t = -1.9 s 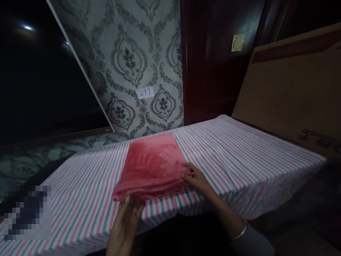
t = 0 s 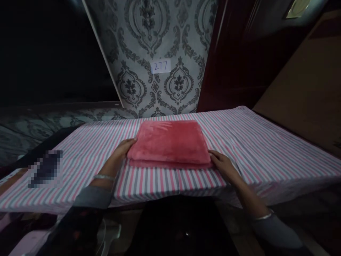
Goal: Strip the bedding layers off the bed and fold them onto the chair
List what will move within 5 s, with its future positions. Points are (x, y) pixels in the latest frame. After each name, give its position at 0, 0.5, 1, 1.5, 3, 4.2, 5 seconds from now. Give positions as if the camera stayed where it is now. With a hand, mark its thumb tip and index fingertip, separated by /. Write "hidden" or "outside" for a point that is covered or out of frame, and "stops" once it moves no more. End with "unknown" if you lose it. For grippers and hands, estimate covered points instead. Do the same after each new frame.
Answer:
left hand: (139, 136)/(136, 138) (137, 154)/(137, 153) (137, 155)/(139, 157) (129, 151)/(129, 151) unknown
right hand: (208, 151)/(204, 151) (201, 161)/(201, 158) (209, 159)/(208, 162) (209, 156)/(210, 162) (190, 118)/(190, 122) (200, 126)/(201, 133) (208, 149)/(209, 155)

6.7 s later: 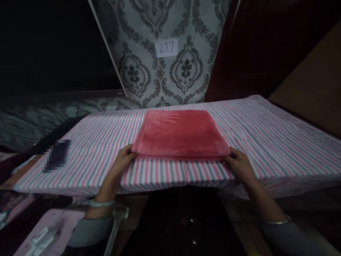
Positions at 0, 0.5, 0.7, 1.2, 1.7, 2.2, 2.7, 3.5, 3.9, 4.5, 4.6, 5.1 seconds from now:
folded pink plush blanket: (180, 132) (178, 133) (177, 135) (177, 135) (177, 135) (177, 135) (177, 135) (178, 134) (180, 128) (177, 150) stops
left hand: (140, 154)/(140, 149) (144, 132)/(143, 124) (162, 134)/(157, 123) (161, 138)/(155, 127) (166, 114)/(163, 111) (163, 117)/(162, 115) (159, 131)/(157, 123) (148, 156)/(150, 141) (134, 140)/(141, 130) (142, 111)/(142, 112) (147, 114)/(146, 112) (161, 128)/(156, 122)
right hand: (221, 156)/(221, 155) (214, 131)/(214, 120) (189, 134)/(192, 124) (191, 140)/(194, 129) (185, 112)/(186, 110) (188, 118)/(188, 115) (190, 131)/(190, 122) (213, 160)/(208, 143) (228, 140)/(220, 130) (211, 106)/(209, 109) (204, 110)/(203, 110) (187, 128)/(188, 122)

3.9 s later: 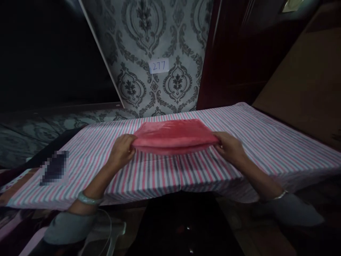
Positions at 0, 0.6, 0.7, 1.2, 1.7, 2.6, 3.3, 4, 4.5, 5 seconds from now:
folded pink plush blanket: (174, 135) (173, 156) (173, 157) (173, 157) (173, 157) (171, 157) (173, 152) stops
left hand: (132, 148)/(139, 138) (139, 120)/(139, 121) (144, 123)/(143, 121) (157, 136)/(152, 130) (137, 133)/(140, 129) (138, 133)/(139, 134) (144, 135)/(141, 130) (154, 166)/(152, 151) (147, 186)/(148, 164) (135, 181)/(142, 165)
right hand: (216, 144)/(209, 136) (201, 114)/(200, 117) (196, 118)/(195, 118) (182, 135)/(182, 129) (182, 136)/(182, 130) (183, 136)/(182, 130) (182, 133)/(182, 127) (193, 159)/(189, 147) (208, 178)/(204, 160) (216, 171)/(210, 157)

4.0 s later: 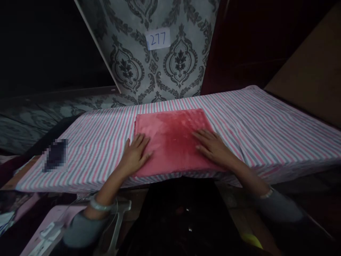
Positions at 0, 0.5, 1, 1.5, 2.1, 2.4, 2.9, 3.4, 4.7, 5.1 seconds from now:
folded pink plush blanket: (173, 140) (173, 140) (173, 141) (171, 138) (170, 125) (170, 130) (170, 130) (170, 130) (169, 134) (169, 134)
left hand: (153, 154)/(151, 139) (147, 174)/(147, 152) (134, 169)/(140, 153) (131, 154)/(132, 142) (130, 94)/(126, 94) (152, 120)/(148, 112) (152, 127)/(149, 120) (137, 144)/(133, 138) (158, 130)/(150, 118) (156, 121)/(149, 116)
right hand: (194, 147)/(190, 135) (209, 166)/(206, 149) (218, 159)/(212, 145) (220, 144)/(215, 134) (208, 83)/(206, 85) (183, 116)/(184, 109) (186, 122)/(185, 115) (206, 136)/(207, 128) (189, 121)/(189, 111) (179, 119)/(179, 112)

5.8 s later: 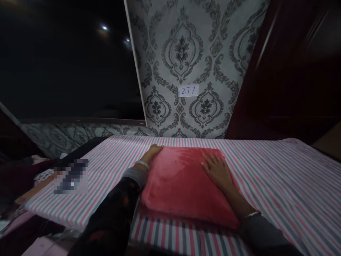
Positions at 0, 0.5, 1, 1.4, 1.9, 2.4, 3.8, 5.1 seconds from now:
right hand: (202, 163)/(203, 154) (203, 163)/(204, 155) (203, 163)/(205, 155) (203, 163)/(204, 154) (210, 172)/(207, 162) (232, 193)/(231, 178) (204, 158)/(205, 151) (204, 158)/(206, 151)

